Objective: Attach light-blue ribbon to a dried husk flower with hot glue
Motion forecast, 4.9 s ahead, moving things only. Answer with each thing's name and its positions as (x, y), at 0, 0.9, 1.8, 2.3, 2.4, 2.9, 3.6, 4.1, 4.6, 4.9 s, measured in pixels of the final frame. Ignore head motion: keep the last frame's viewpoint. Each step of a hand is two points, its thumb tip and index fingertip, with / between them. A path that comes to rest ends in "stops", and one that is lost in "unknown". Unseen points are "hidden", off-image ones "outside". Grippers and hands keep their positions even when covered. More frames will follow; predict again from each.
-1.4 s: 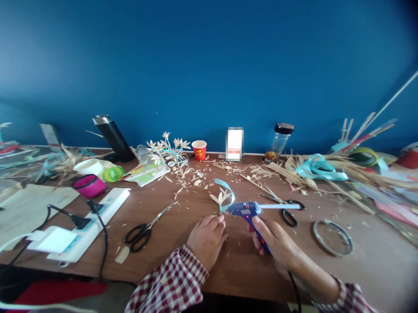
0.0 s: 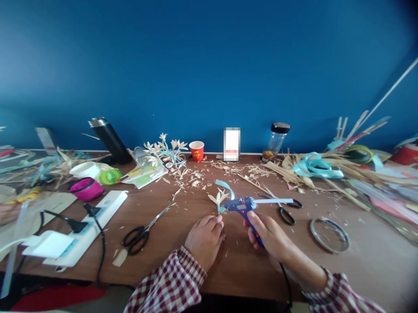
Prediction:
blue hot glue gun: (246, 210) (248, 212) (248, 212) (320, 221) (338, 222) (337, 227) (342, 226) stops
dried husk flower with light-blue ribbon: (220, 199) (221, 199) (221, 199) (222, 199) (223, 199) (222, 199) (221, 202) (219, 197) (218, 188) (214, 186)
left hand: (222, 233)/(225, 224) (221, 233)/(224, 224) (221, 233)/(224, 224) (221, 231)/(225, 223) (222, 231)/(225, 224) (221, 231)/(224, 223) (221, 230)/(225, 225) (211, 203)/(213, 205) (218, 189)/(216, 193) (214, 188)/(212, 189)
right hand: (249, 211)/(246, 228) (252, 216)/(249, 232) (251, 214)/(248, 231) (331, 238)/(332, 225) (347, 241)/(350, 229) (349, 244)/(351, 234) (230, 196)/(226, 196) (227, 194)/(223, 195) (234, 184)/(234, 181) (223, 185)/(219, 200)

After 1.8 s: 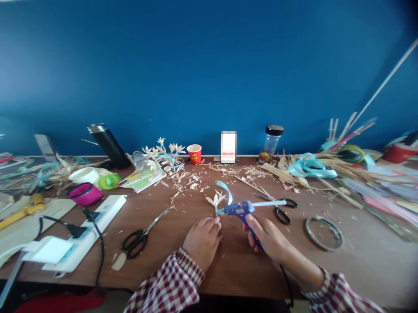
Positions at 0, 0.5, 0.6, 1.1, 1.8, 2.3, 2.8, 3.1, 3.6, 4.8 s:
blue hot glue gun: (244, 213) (313, 219) (330, 220) (331, 225) (335, 224) stops
dried husk flower with light-blue ribbon: (218, 201) (219, 200) (220, 200) (219, 200) (218, 203) (217, 199) (215, 190) (211, 188) (211, 188) (215, 192)
left hand: (218, 234)/(222, 225) (218, 232)/(223, 225) (220, 232)/(222, 225) (219, 232)/(221, 224) (219, 231)/(222, 226) (209, 205)/(210, 206) (215, 191)/(213, 195) (211, 190)/(210, 191) (209, 188)/(207, 191) (215, 195)/(212, 199)
right hand: (247, 214)/(245, 232) (324, 235)/(325, 222) (339, 238)/(342, 226) (342, 241)/(344, 231) (227, 197)/(223, 197) (224, 196)/(220, 197) (230, 185)/(230, 183) (219, 186)/(216, 201) (213, 196)/(213, 201) (221, 191)/(222, 196)

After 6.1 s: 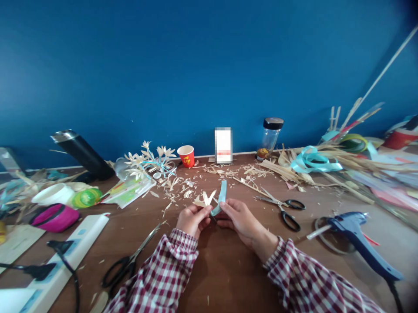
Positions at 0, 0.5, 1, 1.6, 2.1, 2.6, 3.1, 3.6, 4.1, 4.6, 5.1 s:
right hand: (219, 201)/(220, 209) (219, 204)/(222, 211) (218, 207)/(219, 214) (213, 218)/(219, 213) (221, 208)/(227, 207) (221, 208)/(222, 208) (224, 205)/(225, 208) (222, 208)/(224, 213) (222, 210)/(222, 214) (221, 215)/(219, 218) (221, 215)/(224, 211)

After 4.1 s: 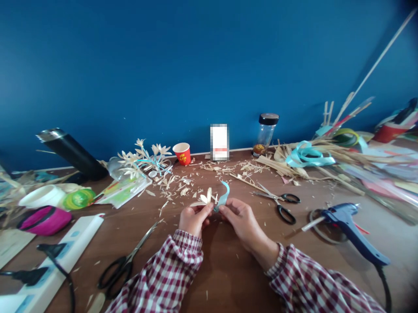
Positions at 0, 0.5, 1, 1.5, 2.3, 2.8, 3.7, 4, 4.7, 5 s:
left hand: (213, 202)/(211, 208) (214, 202)/(208, 206) (214, 203)/(212, 204) (215, 203)/(211, 205) (215, 202)/(211, 204) (219, 207)/(216, 204) stops

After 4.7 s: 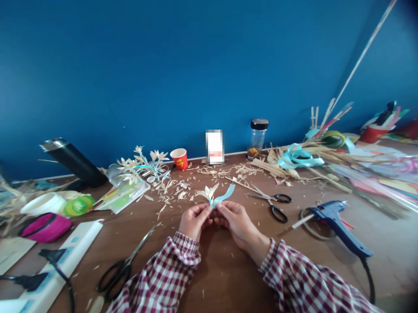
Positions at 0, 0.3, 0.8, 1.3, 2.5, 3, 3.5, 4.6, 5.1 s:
dried husk flower with light-blue ribbon: (212, 197) (211, 199) (212, 198) (211, 199) (212, 203) (216, 211) (213, 217) (209, 215) (209, 215)
left hand: (213, 206)/(211, 205) (214, 208)/(213, 208) (214, 207)/(212, 207) (213, 207)/(213, 213) (211, 208)/(210, 212) (212, 215)/(212, 219) (211, 231)/(208, 228) (225, 300)/(227, 278) outside
right hand: (217, 204)/(217, 209) (217, 204)/(217, 208) (216, 205)/(216, 209) (218, 204)/(217, 207) (236, 203)/(236, 201) (237, 205)/(238, 200) (239, 211)/(240, 203) outside outside

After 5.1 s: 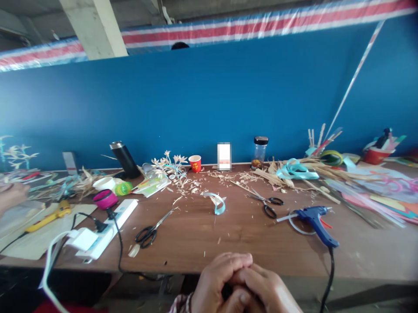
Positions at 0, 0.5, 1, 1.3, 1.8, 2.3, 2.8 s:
dried husk flower with light-blue ribbon: (217, 203) (217, 203) (217, 203) (217, 203) (212, 193) (205, 182) (194, 178)
left hand: (247, 301)/(250, 262) (223, 278)/(243, 267) (213, 229)/(215, 226) (213, 223)/(214, 222) (207, 214)/(208, 211) (208, 212)/(209, 209) (178, 191)/(199, 186)
right hand: (238, 291)/(228, 291) (238, 306)/(224, 299) (232, 254)/(226, 250) (225, 212)/(224, 208) (224, 199)/(223, 201) (214, 183)/(211, 184) (206, 190)/(204, 193)

